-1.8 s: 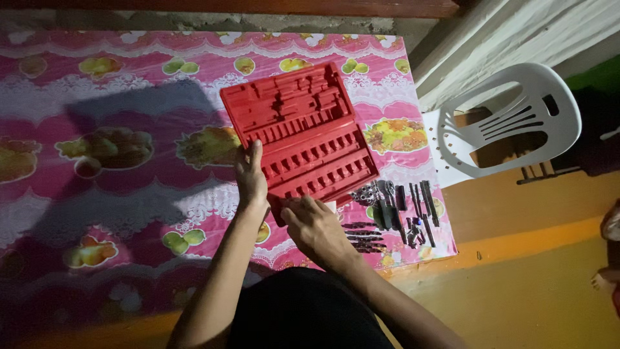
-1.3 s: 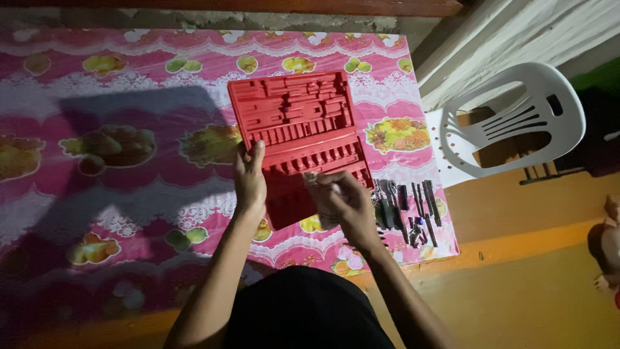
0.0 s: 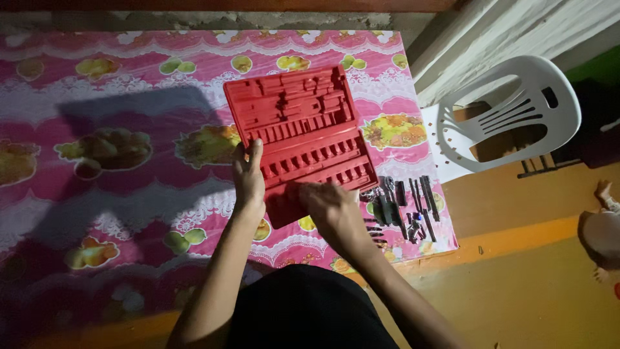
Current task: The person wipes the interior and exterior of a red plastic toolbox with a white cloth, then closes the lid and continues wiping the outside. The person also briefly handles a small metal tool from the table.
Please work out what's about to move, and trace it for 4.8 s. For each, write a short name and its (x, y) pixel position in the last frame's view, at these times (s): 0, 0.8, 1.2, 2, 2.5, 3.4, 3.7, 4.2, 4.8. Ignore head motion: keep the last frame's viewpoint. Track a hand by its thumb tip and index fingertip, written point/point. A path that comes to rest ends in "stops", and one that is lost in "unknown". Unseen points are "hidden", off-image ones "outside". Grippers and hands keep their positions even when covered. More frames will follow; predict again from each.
red plastic toolbox: (302, 142) (297, 154) (300, 156) (294, 158) (296, 156) (293, 151) (295, 153) (295, 156) (293, 149)
white cloth: (300, 191) (325, 196) (314, 198) (316, 201) (317, 196) (318, 186) (323, 197) (329, 191) (332, 190)
left hand: (256, 142)/(256, 140) (255, 149)/(254, 144) (257, 149)/(256, 145) (249, 155)/(249, 145) (251, 150)/(249, 145) (248, 148)/(251, 146) (251, 147)/(244, 140) (250, 152)/(244, 144) (248, 148)/(242, 141)
right hand: (318, 216)/(305, 189) (325, 189)/(318, 184) (311, 213)/(300, 200) (312, 211)/(306, 205) (325, 200)/(317, 196) (318, 205)/(313, 188) (323, 212)/(319, 194) (328, 202)/(325, 190) (331, 206)/(324, 200)

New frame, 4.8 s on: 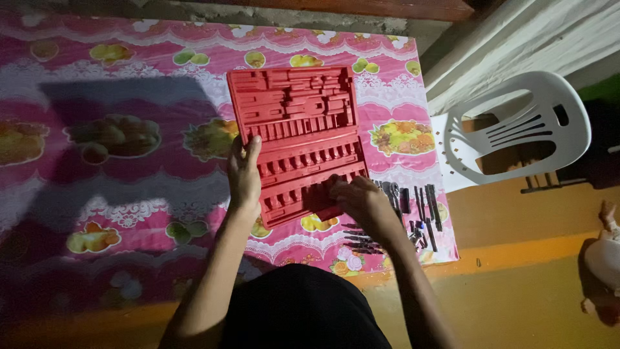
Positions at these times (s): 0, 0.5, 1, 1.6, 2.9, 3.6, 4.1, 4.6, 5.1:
white cloth: (337, 184) (326, 188) (350, 190) (350, 175) (363, 178) (355, 176) (362, 166) (360, 178) (364, 149)
right hand: (336, 201)/(328, 194) (327, 199)/(322, 186) (351, 185)/(341, 181) (348, 190)/(344, 171) (363, 178)/(359, 174) (351, 187)/(351, 170) (360, 178)/(362, 163) (360, 186)/(362, 178) (361, 167)/(362, 149)

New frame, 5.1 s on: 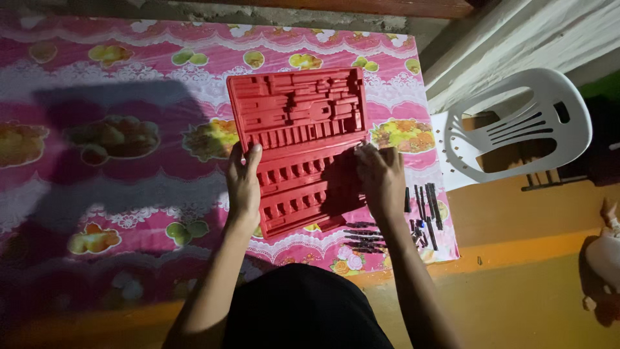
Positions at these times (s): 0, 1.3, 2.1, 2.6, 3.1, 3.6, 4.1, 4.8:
white cloth: (364, 149) (355, 157) (352, 148) (338, 157) (346, 153) (330, 160) (322, 165) (321, 170)
left hand: (255, 146)/(255, 139) (261, 145)/(260, 134) (256, 144)/(257, 143) (255, 146)/(249, 136) (255, 143)/(240, 136) (253, 146)/(251, 135) stops
right hand: (361, 167)/(362, 149) (357, 170)/(352, 152) (351, 163)/(355, 145) (341, 171)/(336, 155) (348, 163)/(347, 149) (333, 172)/(333, 154) (326, 175)/(315, 162) (323, 187)/(322, 165)

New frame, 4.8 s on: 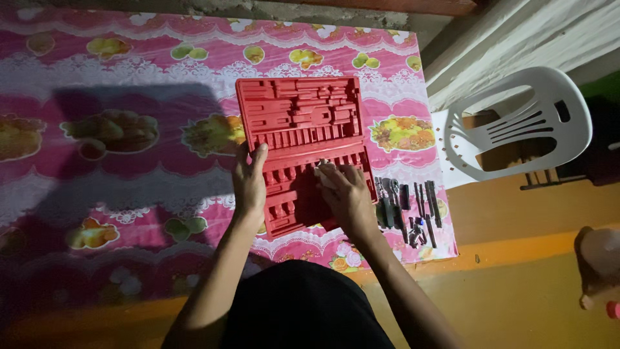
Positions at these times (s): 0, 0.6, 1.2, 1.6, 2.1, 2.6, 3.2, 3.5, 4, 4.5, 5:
red plastic toolbox: (306, 153) (312, 146) (317, 147) (318, 150) (308, 148) (309, 153) (310, 149) (310, 152) (315, 153) (312, 157) (311, 157)
white cloth: (323, 172) (324, 163) (315, 179) (320, 162) (308, 168) (306, 174) (307, 168) (311, 173) (303, 169) (300, 176) (289, 181)
left hand: (262, 145)/(258, 135) (272, 140)/(271, 131) (277, 141)/(276, 135) (277, 146)/(270, 136) (264, 144)/(260, 139) (264, 146)/(264, 140) (264, 141)/(264, 135) (264, 142)/(265, 137) (270, 142)/(271, 137) stops
right hand: (324, 189)/(324, 167) (325, 180)/(323, 162) (322, 187)/(311, 172) (321, 174)/(318, 157) (314, 178)/(306, 159) (314, 184)/(301, 171) (314, 180)/(300, 161) (316, 185)/(308, 165) (309, 186)/(303, 162) (305, 192)/(298, 169) (293, 189)/(285, 175)

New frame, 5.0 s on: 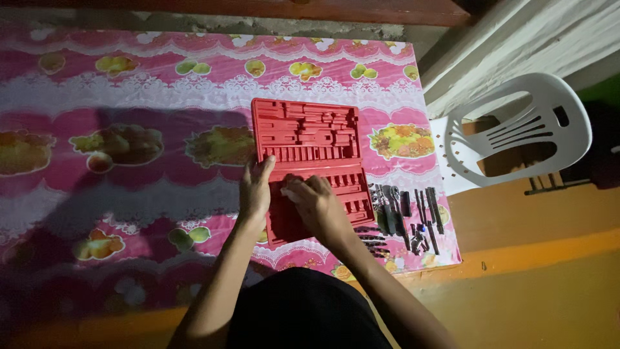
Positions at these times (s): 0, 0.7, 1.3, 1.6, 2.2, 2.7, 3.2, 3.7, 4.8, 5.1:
white cloth: (291, 192) (290, 186) (291, 184) (287, 187) (293, 176) (292, 178) (289, 187) (286, 189) (287, 183) (284, 182)
left hand: (271, 157)/(268, 151) (276, 153)/(275, 149) (280, 152)/(277, 150) (278, 153)/(279, 149) (278, 153)/(278, 149) (279, 154)/(277, 151) (278, 152)/(278, 149) (278, 154)/(277, 152) (279, 156)/(280, 157) (277, 154)/(274, 154)
right hand: (294, 199)/(287, 186) (299, 196)/(290, 175) (301, 195)/(289, 181) (298, 200)/(283, 186) (302, 198)/(289, 179) (301, 196)/(290, 179) (299, 206)/(296, 182) (297, 205)/(292, 183) (292, 196)/(284, 175) (295, 201)/(278, 177)

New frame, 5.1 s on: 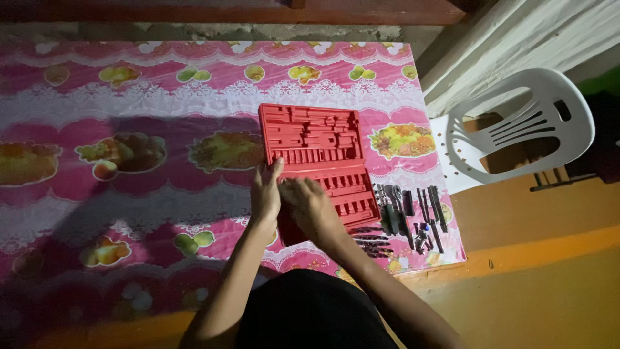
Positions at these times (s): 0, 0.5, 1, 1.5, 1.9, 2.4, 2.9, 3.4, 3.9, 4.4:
red plastic toolbox: (316, 169) (319, 170) (319, 170) (319, 170) (319, 172) (317, 170) (321, 173) stops
left hand: (278, 162)/(276, 162) (279, 160)/(280, 154) (282, 162)/(281, 159) (281, 161)/(280, 158) (282, 161)/(280, 158) (281, 160)/(280, 161) (285, 160)/(284, 159) (286, 160)/(285, 158) (290, 159)/(289, 159) (286, 161)/(283, 158)
right hand: (297, 207)/(279, 184) (292, 204)/(282, 184) (292, 200)/(287, 182) (293, 200)/(291, 182) (294, 201)/(285, 183) (293, 204)/(283, 186) (302, 199)/(292, 185) stops

